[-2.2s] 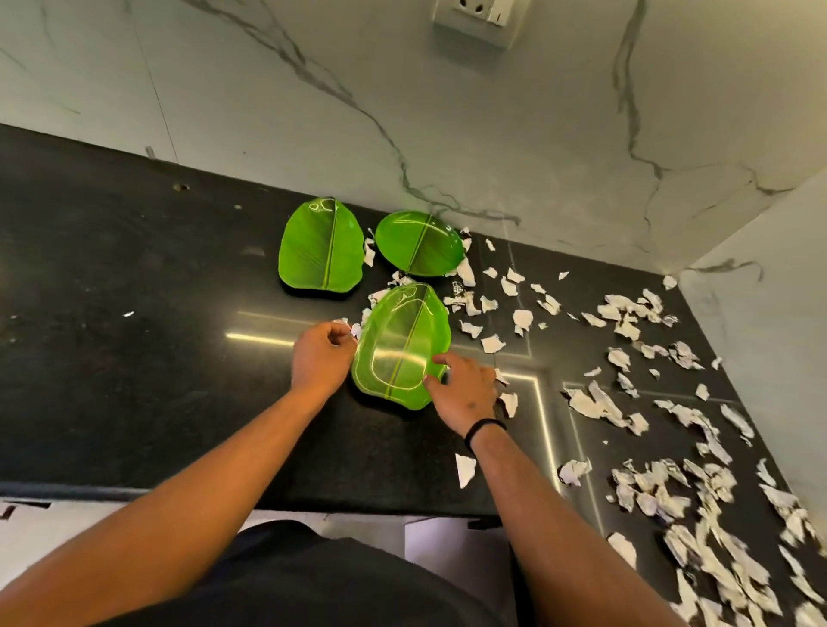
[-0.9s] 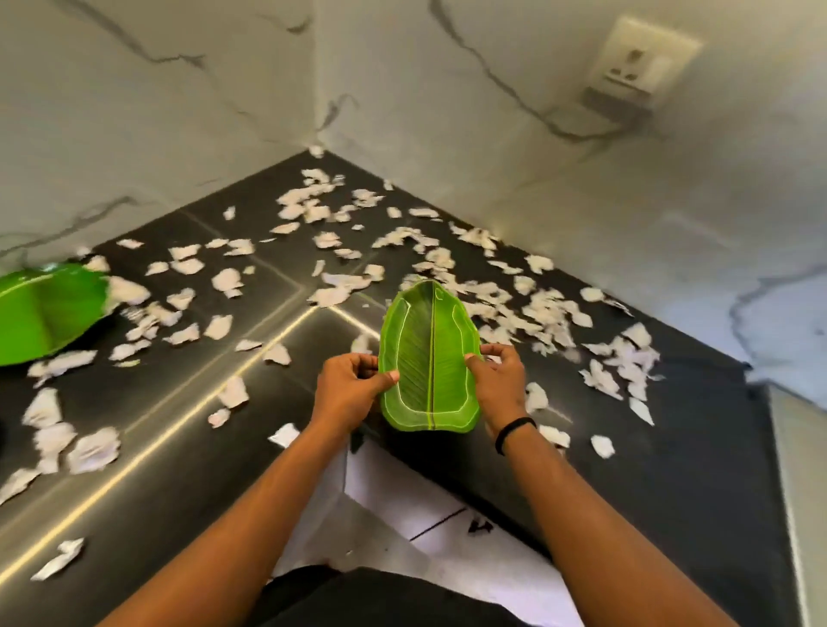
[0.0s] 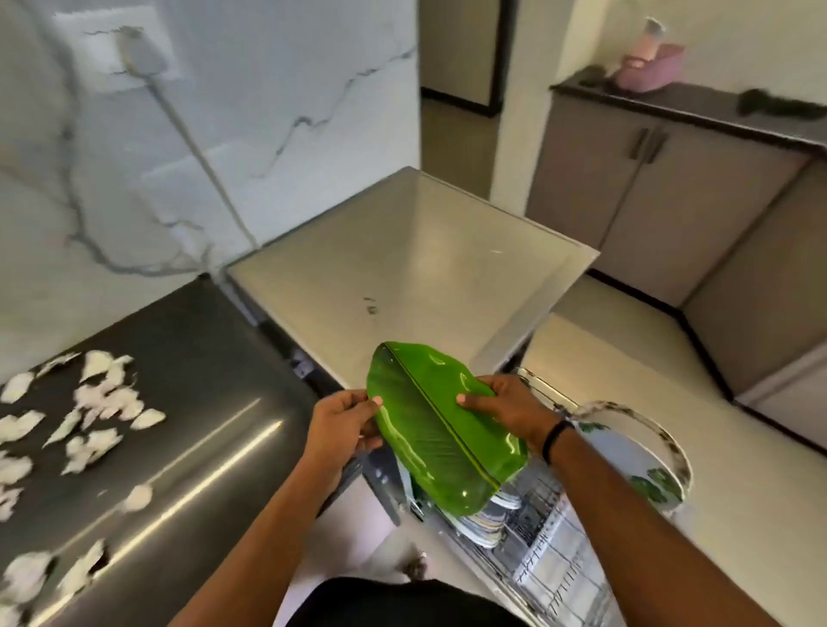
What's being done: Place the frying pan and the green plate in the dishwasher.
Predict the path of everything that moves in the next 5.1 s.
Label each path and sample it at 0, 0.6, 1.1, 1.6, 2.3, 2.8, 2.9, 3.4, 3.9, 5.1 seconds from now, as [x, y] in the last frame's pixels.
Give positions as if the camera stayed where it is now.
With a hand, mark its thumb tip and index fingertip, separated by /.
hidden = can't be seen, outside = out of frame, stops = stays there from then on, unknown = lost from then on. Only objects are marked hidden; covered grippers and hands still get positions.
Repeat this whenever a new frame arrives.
green leaf-shaped plate: [443, 427] [626, 476] [605, 518] [588, 499] [582, 504] [591, 504] [591, 501] [586, 506] stops
left hand: [377, 406]/[381, 408] [576, 410]/[580, 421] [571, 494]/[573, 501] [553, 474]/[555, 479] [555, 476]/[556, 483] [559, 485]/[545, 481] [561, 485]/[554, 487] [559, 448]/[554, 457] [503, 416]/[510, 419] outside
right hand: [458, 403]/[455, 400] [649, 482]/[643, 476] [635, 535]/[620, 520] [622, 518]/[613, 514] [615, 533]/[607, 517] [602, 530]/[601, 515] [598, 527]/[597, 514] [598, 475]/[592, 476] [532, 417]/[525, 417] outside

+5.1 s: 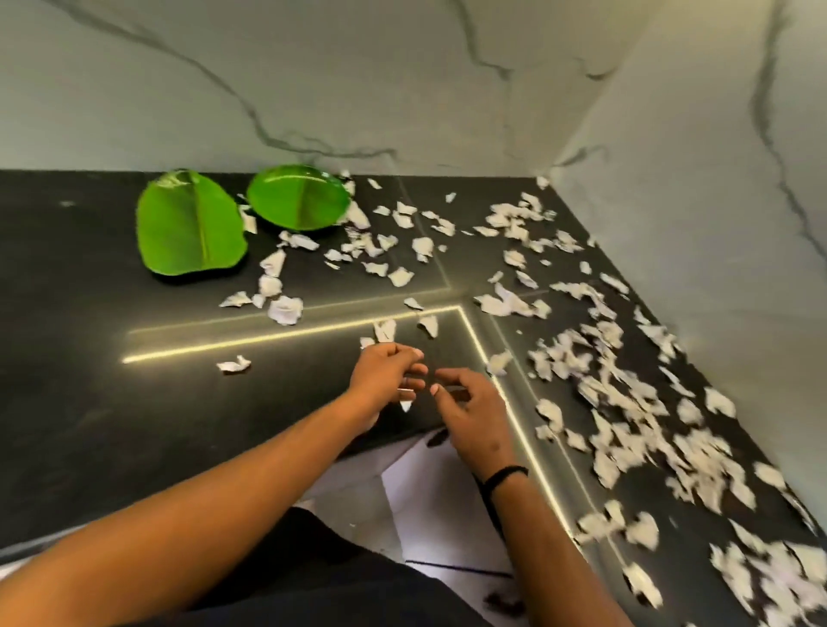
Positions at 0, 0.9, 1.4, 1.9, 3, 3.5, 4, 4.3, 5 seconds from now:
green leaf-shaped plate: [190, 224] [183, 216] [211, 234] [351, 307] outside hidden outside outside outside
left hand: [417, 353]/[422, 359] [186, 269]/[190, 278] [185, 295]/[185, 299] [278, 335]/[276, 341] outside outside outside outside outside
right hand: [434, 390]/[432, 376] [331, 291]/[324, 284] [339, 264]/[338, 261] [434, 278]/[437, 269] outside unknown

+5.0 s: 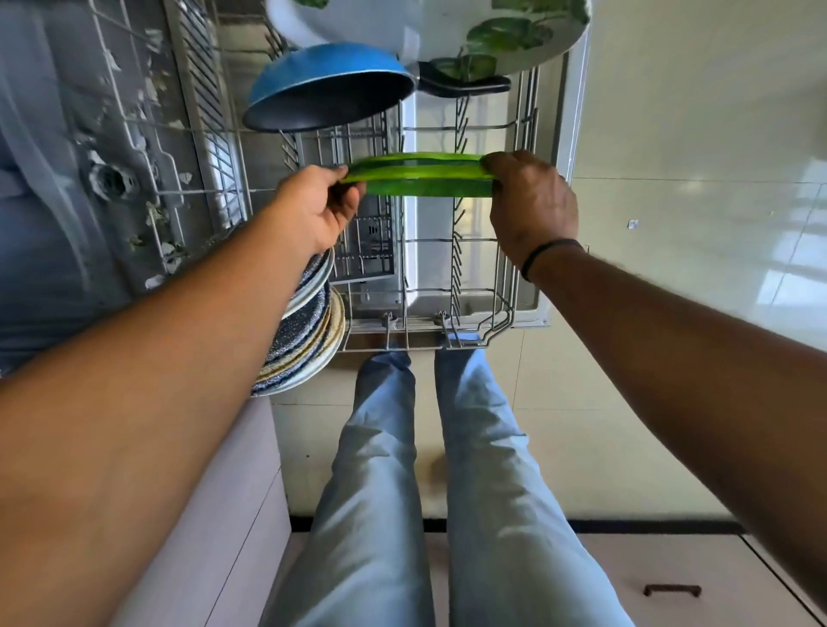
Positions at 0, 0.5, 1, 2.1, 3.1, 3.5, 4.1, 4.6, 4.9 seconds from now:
right hand: [519, 186]/[491, 166] [505, 183]/[484, 165] [481, 190]/[471, 173] unknown

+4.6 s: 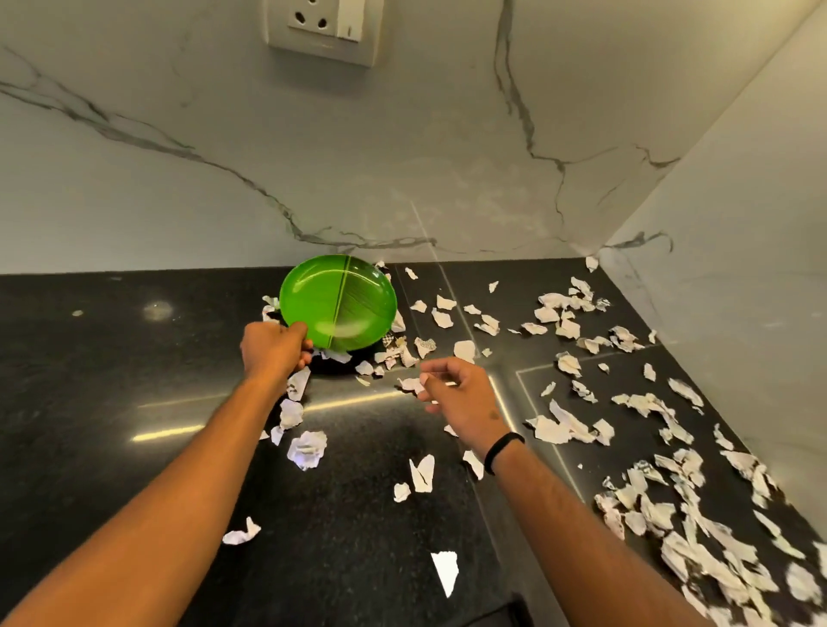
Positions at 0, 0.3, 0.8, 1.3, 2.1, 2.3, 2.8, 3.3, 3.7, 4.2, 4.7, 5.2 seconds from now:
round green plate: [337, 303] [464, 405] outside outside hidden hidden hidden outside outside outside outside outside
left hand: [299, 333]/[307, 343] [398, 412]/[398, 428] outside outside unknown
right hand: [425, 378]/[419, 371] [513, 404]/[526, 400] outside unknown

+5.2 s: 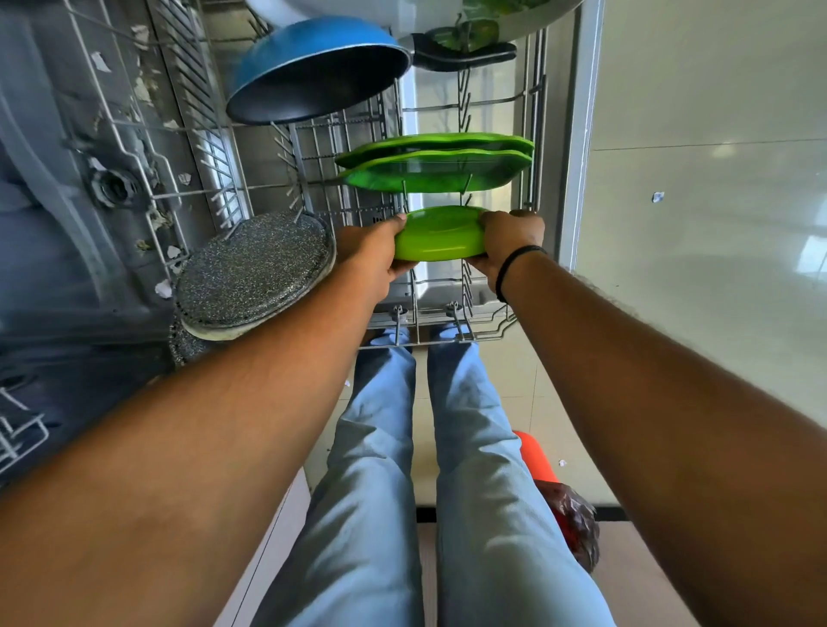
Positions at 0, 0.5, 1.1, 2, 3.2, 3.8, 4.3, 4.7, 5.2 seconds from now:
large white plate with leaf print: [420, 13] [420, 13] [420, 13] [420, 13] [420, 13] [420, 13] [420, 13] [420, 13] outside
left hand: [406, 219]/[403, 236] [371, 224]/[396, 261] [349, 247]/[378, 281] unknown
right hand: [481, 225]/[500, 215] [509, 215]/[518, 227] [487, 248]/[509, 257] unknown

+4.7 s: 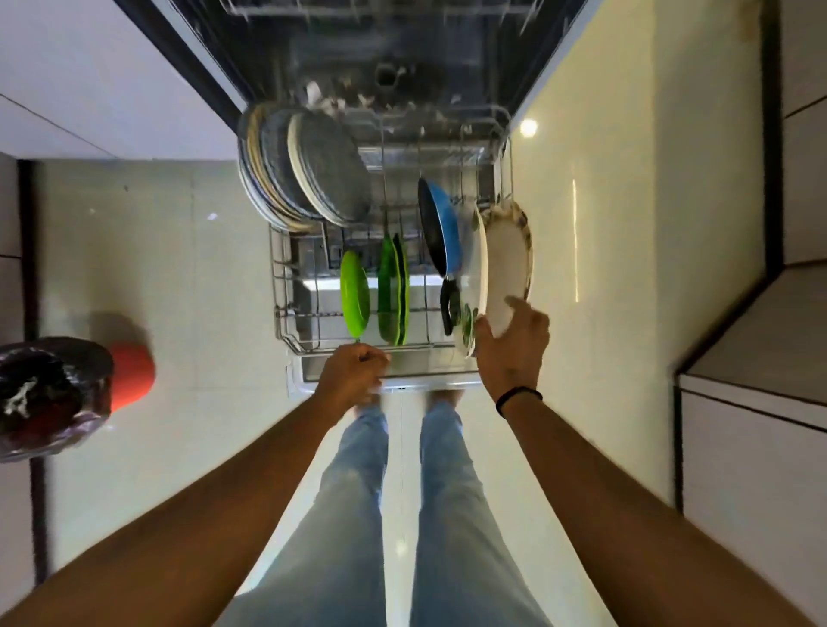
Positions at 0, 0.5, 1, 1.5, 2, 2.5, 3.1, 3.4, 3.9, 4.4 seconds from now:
large plate with brown patterned rim: [507, 265] [493, 255] [492, 245] [488, 189] [489, 162] [487, 144] [479, 94] [461, 88] stops
large white plate with leaf print: [474, 278] [472, 261] [471, 253] [469, 200] [466, 174] [465, 155] [458, 107] [450, 91] stops
left hand: [386, 368]/[388, 367] [377, 353]/[377, 366] [378, 358]/[381, 347] [370, 296]/[375, 292] [357, 253]/[373, 268] [367, 232]/[371, 244] [371, 183]/[375, 194] [371, 167]/[375, 185] [370, 151]/[375, 166] [371, 100]/[377, 122]
right hand: [474, 315]/[502, 301] [477, 275]/[501, 246] [484, 252]/[501, 230] [486, 166]/[497, 142] [482, 136]/[491, 118] [478, 153]/[509, 116] [464, 86]/[503, 54] [507, 120]/[500, 119] [472, 176]/[477, 180] [467, 144]/[465, 143]

